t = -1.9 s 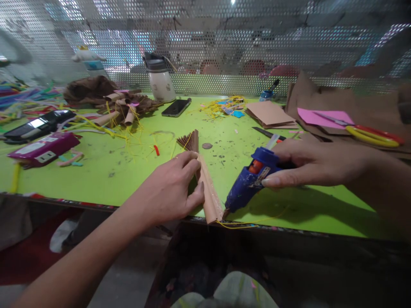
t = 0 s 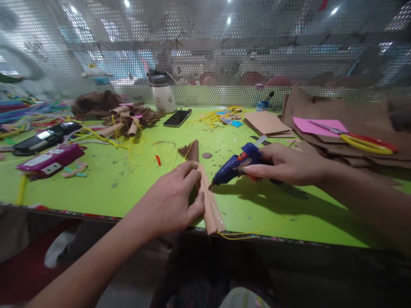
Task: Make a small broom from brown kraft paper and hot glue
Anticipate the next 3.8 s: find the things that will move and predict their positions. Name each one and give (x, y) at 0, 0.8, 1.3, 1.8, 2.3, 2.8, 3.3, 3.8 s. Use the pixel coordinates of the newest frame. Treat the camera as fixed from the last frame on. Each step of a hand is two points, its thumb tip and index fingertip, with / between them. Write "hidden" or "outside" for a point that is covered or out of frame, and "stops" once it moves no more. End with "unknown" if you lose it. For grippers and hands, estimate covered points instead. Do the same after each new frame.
blue hot glue gun: (238, 165) (252, 140) (251, 136) (247, 131) (252, 137) stops
brown kraft paper broom with yellow string: (204, 187) (197, 186) (196, 185) (196, 186) (198, 184) (201, 185) (201, 184) (204, 188)
left hand: (204, 192)/(206, 180) (197, 198)/(202, 183) (193, 201)/(197, 184) (195, 200)/(199, 185) (199, 201)/(201, 185) (204, 199)/(203, 186) (210, 196)/(207, 179) (215, 193)/(204, 191)
right hand: (245, 171)/(255, 180) (260, 147)/(251, 139) (260, 142)/(252, 135) (251, 140)/(249, 136) (216, 220)/(206, 204) (197, 296)/(195, 225) (203, 279)/(202, 222) (209, 270)/(206, 223)

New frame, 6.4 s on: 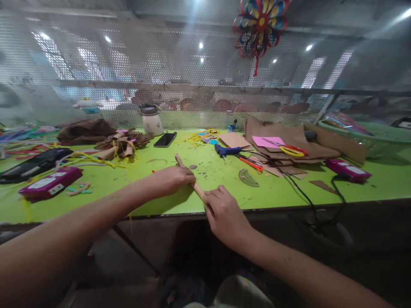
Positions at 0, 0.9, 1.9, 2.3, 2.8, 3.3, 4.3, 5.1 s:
right hand: (208, 205)/(203, 206) (221, 180)/(216, 183) (225, 186)/(225, 191) (220, 187)/(218, 189) (219, 187)/(221, 191) (220, 187)/(224, 191) (228, 189)/(226, 190) (213, 189)/(215, 191)

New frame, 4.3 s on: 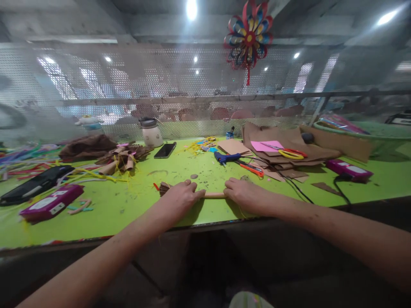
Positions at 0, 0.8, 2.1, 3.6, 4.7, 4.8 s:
brown kraft paper broom with yellow string: (205, 195) (205, 195) (203, 195) (192, 191) (204, 194) (204, 193)
left hand: (196, 198)/(202, 195) (197, 200)/(204, 195) (195, 197)/(201, 199) (183, 201)/(196, 198) (208, 196)/(202, 204) (210, 195)/(202, 204)
right hand: (230, 197)/(229, 198) (216, 198)/(218, 200) (233, 197)/(230, 200) (223, 175)/(218, 176) (214, 192)/(219, 195) (212, 193)/(222, 197)

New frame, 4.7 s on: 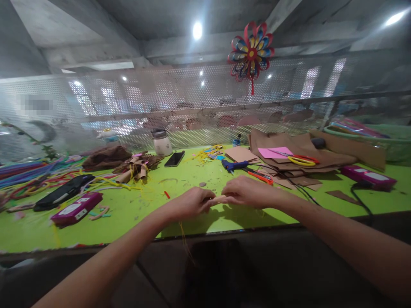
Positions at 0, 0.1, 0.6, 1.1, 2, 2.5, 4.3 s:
brown kraft paper broom with yellow string: (213, 202) (213, 201) (214, 199) (218, 199) (218, 170) (211, 173) (200, 193)
left hand: (218, 204)/(212, 212) (219, 203)/(212, 211) (213, 203)/(214, 209) (225, 202)/(219, 209) (186, 158)/(187, 162) (215, 174)/(220, 172) (201, 179)/(206, 175)
right hand: (223, 200)/(229, 202) (222, 200)/(232, 205) (233, 200)/(234, 204) (220, 201)/(237, 205) (227, 182)/(230, 188) (226, 195)/(216, 202) unknown

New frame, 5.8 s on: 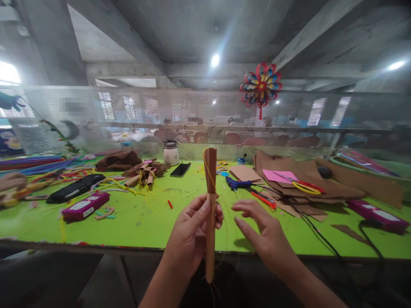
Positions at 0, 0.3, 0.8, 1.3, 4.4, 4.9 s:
brown kraft paper broom with yellow string: (211, 211) (216, 210) (202, 209) (199, 207) (193, 205) (193, 208)
left hand: (213, 203)/(217, 199) (221, 205)/(221, 199) (202, 193)/(202, 191) (199, 187)/(199, 186) (198, 201)/(200, 200) (200, 212)/(203, 213)
right hand: (236, 222)/(230, 216) (227, 222)/(220, 202) (211, 249)/(204, 264) (214, 258)/(208, 272) unknown

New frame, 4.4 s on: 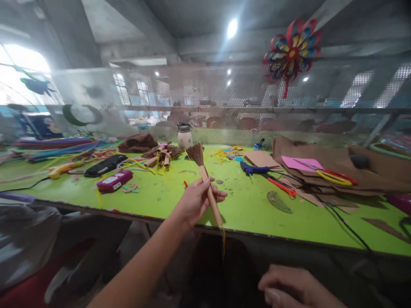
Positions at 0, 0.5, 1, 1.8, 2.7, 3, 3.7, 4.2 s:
blue hot glue gun: (252, 170) (252, 170) (252, 170) (252, 170) (252, 170) (246, 163) (259, 161) (251, 165)
brown kraft paper broom with yellow string: (207, 184) (208, 187) (215, 199) (209, 196) (216, 178) (221, 176) stops
left hand: (212, 180)/(214, 180) (216, 191)/(218, 192) (222, 200)/(223, 198) (214, 192)/(214, 193) (223, 174)/(221, 177) (228, 171)/(226, 175) (226, 172)/(226, 175) (227, 174)/(229, 178)

